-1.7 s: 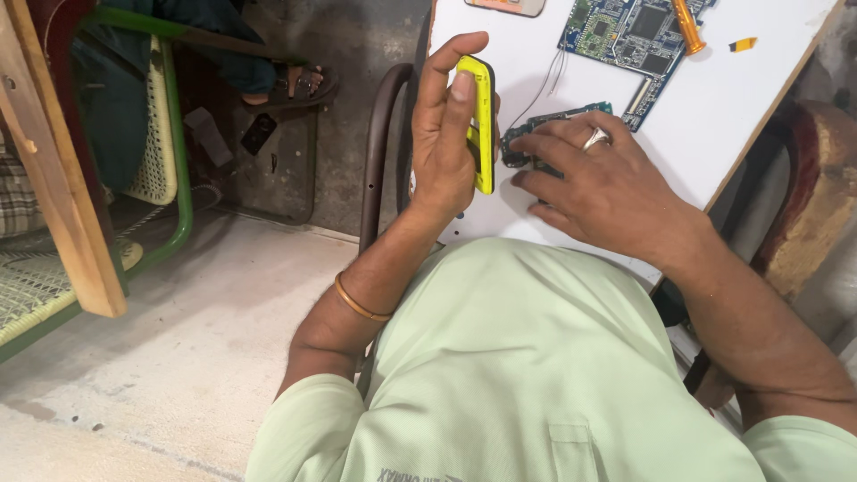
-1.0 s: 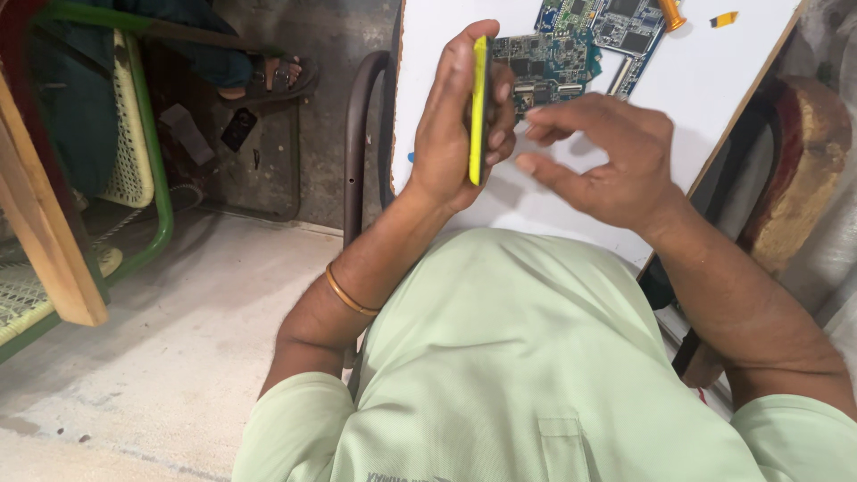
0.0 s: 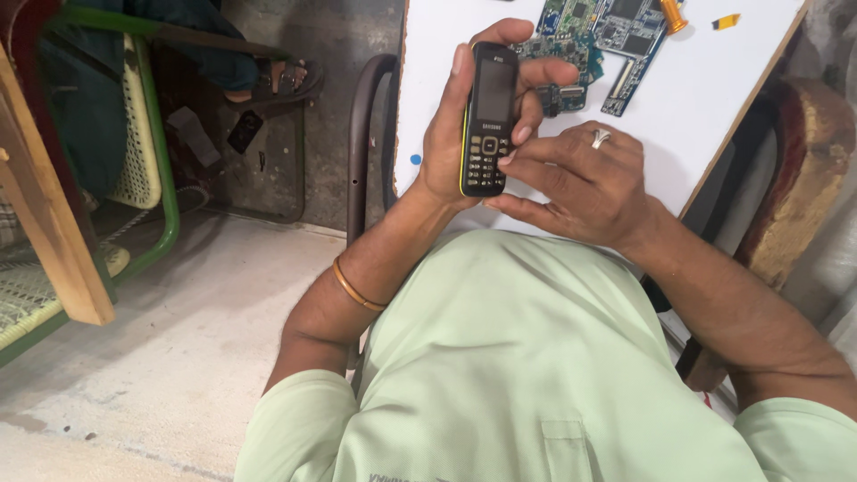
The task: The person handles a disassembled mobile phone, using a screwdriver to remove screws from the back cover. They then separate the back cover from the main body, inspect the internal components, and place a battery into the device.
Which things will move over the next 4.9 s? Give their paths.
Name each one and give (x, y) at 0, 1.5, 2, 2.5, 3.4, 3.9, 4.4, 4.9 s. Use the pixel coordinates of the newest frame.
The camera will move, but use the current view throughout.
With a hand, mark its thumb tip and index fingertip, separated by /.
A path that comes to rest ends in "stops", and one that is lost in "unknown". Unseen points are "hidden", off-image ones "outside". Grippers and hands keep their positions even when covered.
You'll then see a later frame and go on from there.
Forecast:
yellow and black keypad phone: (489, 119) (524, 128) (515, 126) (496, 89) (540, 74) (541, 102) (537, 122) (524, 130)
left hand: (456, 47)/(527, 34) (518, 126)/(556, 84) (499, 107)/(539, 58) (500, 66)/outside (569, 72)/(548, 11) (578, 133)/(559, 35) (584, 202)/(574, 47) (564, 165)/(574, 77)
right hand: (490, 204)/(506, 169) (572, 148)/(565, 108) (549, 154)/(551, 99) (530, 154)/(546, 120) (560, 125)/(572, 120) (566, 139)/(579, 112) (576, 144)/(577, 110) (564, 159)/(567, 150)

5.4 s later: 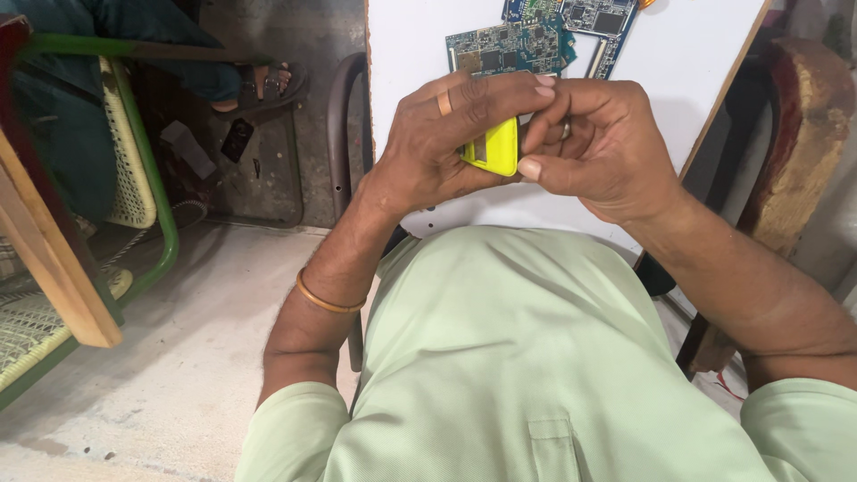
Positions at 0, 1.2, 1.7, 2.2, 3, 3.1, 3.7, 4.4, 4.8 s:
yellow and black keypad phone: (491, 141) (511, 119) (521, 116) (507, 129) (467, 73) (469, 66) (498, 78) (485, 66) (489, 68)
left hand: (539, 178)/(544, 99) (509, 94)/(521, 57) (521, 91)/(536, 54) (540, 122)/(517, 65) (473, 40)/outside (474, 27)/(458, 1) (523, 45)/(512, 16) (513, 15)/(509, 16) (528, 15)/(523, 23)
right hand: (529, 166)/(535, 147) (541, 114)/(546, 79) (543, 117)/(555, 81) (565, 98)/(557, 77) (509, 139)/(517, 109) (517, 134)/(521, 106) (501, 158)/(518, 112) (522, 130)/(518, 102) (525, 130)/(517, 100)

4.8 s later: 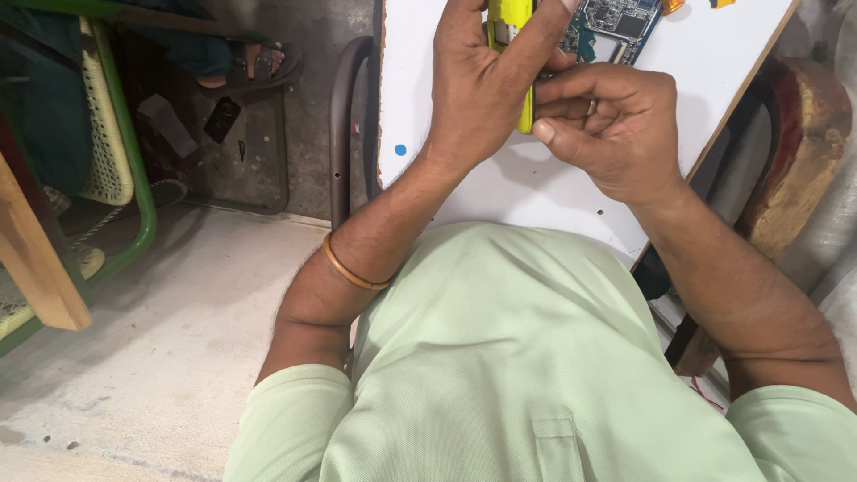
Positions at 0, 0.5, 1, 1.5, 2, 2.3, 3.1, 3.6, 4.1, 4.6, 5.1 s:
yellow and black keypad phone: (514, 56) (519, 55) (519, 56) (518, 58) (529, 77) (504, 54) (509, 60) (509, 63) (507, 68) (522, 84) (539, 115)
left hand: (563, 4)/(553, 12) (570, 12)/(553, 11) (568, 22)/(551, 7) (564, 34)/(544, 2) (578, 58)/(561, 22) outside (533, 5)/outside (540, 25)/outside outside (488, 11)/(543, 12) (537, 67)/(569, 52)
right hand: (544, 124)/(537, 92) (545, 126)/(543, 94) (537, 133)/(542, 104) (537, 138)/(548, 108) (545, 118)/(546, 107) (549, 125)/(543, 106) (530, 135)/(541, 117) (536, 142)/(571, 117) (525, 143)/(556, 106) (536, 127)/(550, 113) (554, 116)/(563, 99)

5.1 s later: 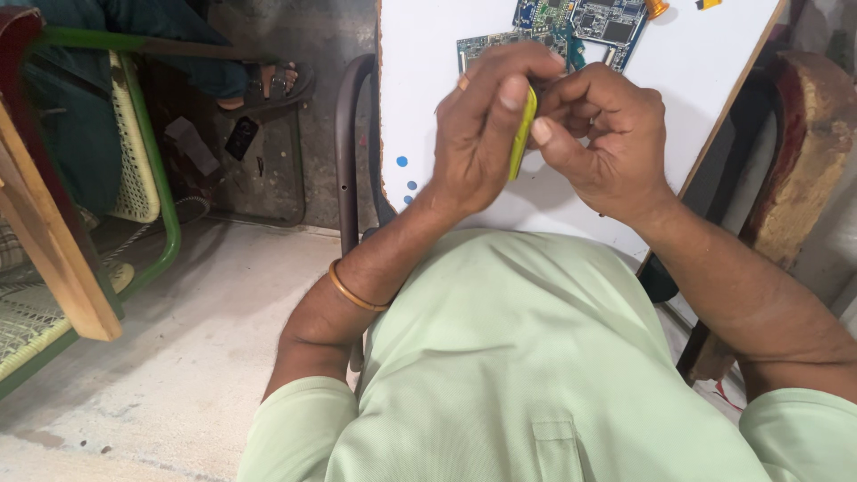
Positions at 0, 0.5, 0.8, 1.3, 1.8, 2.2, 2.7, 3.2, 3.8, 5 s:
yellow and black keypad phone: (522, 129) (503, 131) (501, 137) (504, 141) (503, 142) (491, 144) (451, 105) (467, 93) (474, 93) (485, 112)
left hand: (513, 85)/(546, 68) (556, 180)/(519, 36) (535, 147)/(525, 57) (530, 155)/(547, 85) (549, 176)/(541, 105) (541, 193)/(536, 115) (380, 42)/(439, 37) (441, 40)/(461, 28) (470, 58)/(467, 22) (482, 78)/(485, 37)
right hand: (538, 128)/(547, 111) (524, 155)/(532, 118) (531, 165)/(528, 135) (541, 158)/(543, 130) (544, 150)/(567, 134) (538, 150)/(545, 130) (507, 155)/(513, 139) (502, 152)/(515, 123) (519, 150)/(524, 132) (544, 128)/(539, 119)

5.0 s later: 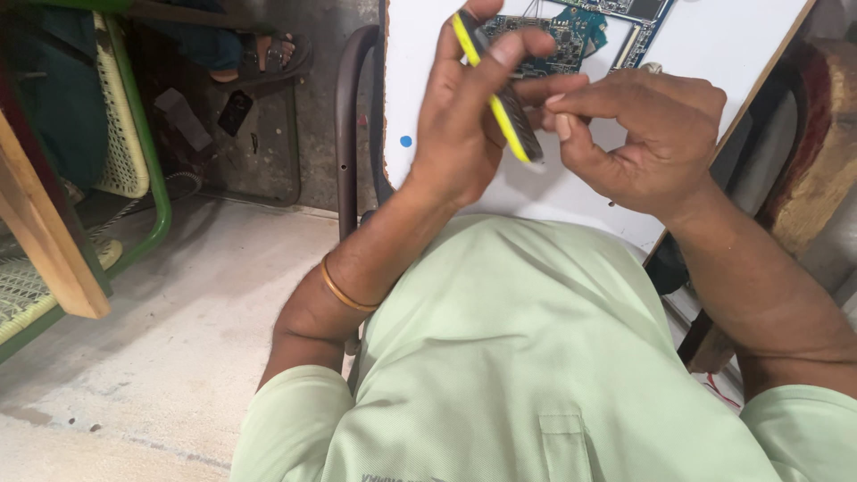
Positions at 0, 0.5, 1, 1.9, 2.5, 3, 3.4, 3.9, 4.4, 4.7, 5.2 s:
yellow and black keypad phone: (498, 91) (441, 62) (461, 47) (524, 112) (532, 113) (560, 119) (540, 105) (501, 93) (496, 94) (494, 93) (502, 109)
left hand: (498, 54)/(501, 9) (399, 10)/outside (422, 2)/(504, 30) (525, 43)/(571, 109) (524, 45)/(570, 113) (501, 40)/(558, 70) (477, 25)/(530, 59) (455, 28)/(492, 42) (457, 24)/(486, 47) (464, 21)/(485, 29) (492, 24)/(497, 27)
right hand: (563, 110)/(559, 99) (555, 206)/(555, 202) (548, 209)/(557, 182) (531, 113)/(534, 90) (533, 116)/(539, 94) (537, 132)/(551, 99) (529, 153)/(556, 104) (557, 139)/(555, 117) (548, 146)/(544, 122) (549, 153)/(546, 127) (531, 145)/(535, 133)

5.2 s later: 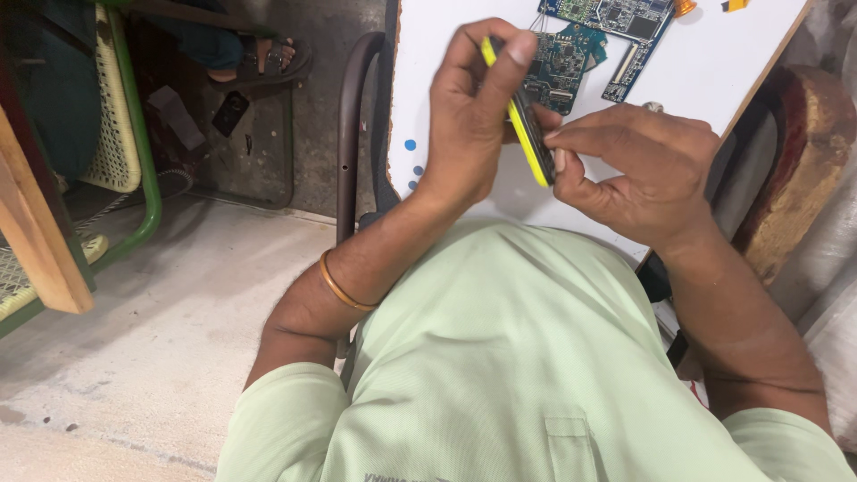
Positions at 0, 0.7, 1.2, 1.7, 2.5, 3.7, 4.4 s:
yellow and black keypad phone: (520, 112) (509, 97) (514, 104) (517, 106) (531, 131) (545, 144) (545, 144)
left hand: (516, 30)/(515, 34) (491, 26)/(506, 20) (508, 53)/(519, 22) (542, 70)/(525, 27) (514, 65)/(553, 63) (581, 220)/(592, 85) (571, 186)/(589, 92)
right hand: (547, 148)/(551, 137) (541, 164)/(549, 146) (535, 168)/(545, 148) (535, 167)/(543, 153) (537, 159)/(547, 157) (572, 166)/(578, 160) (574, 165)/(586, 120)

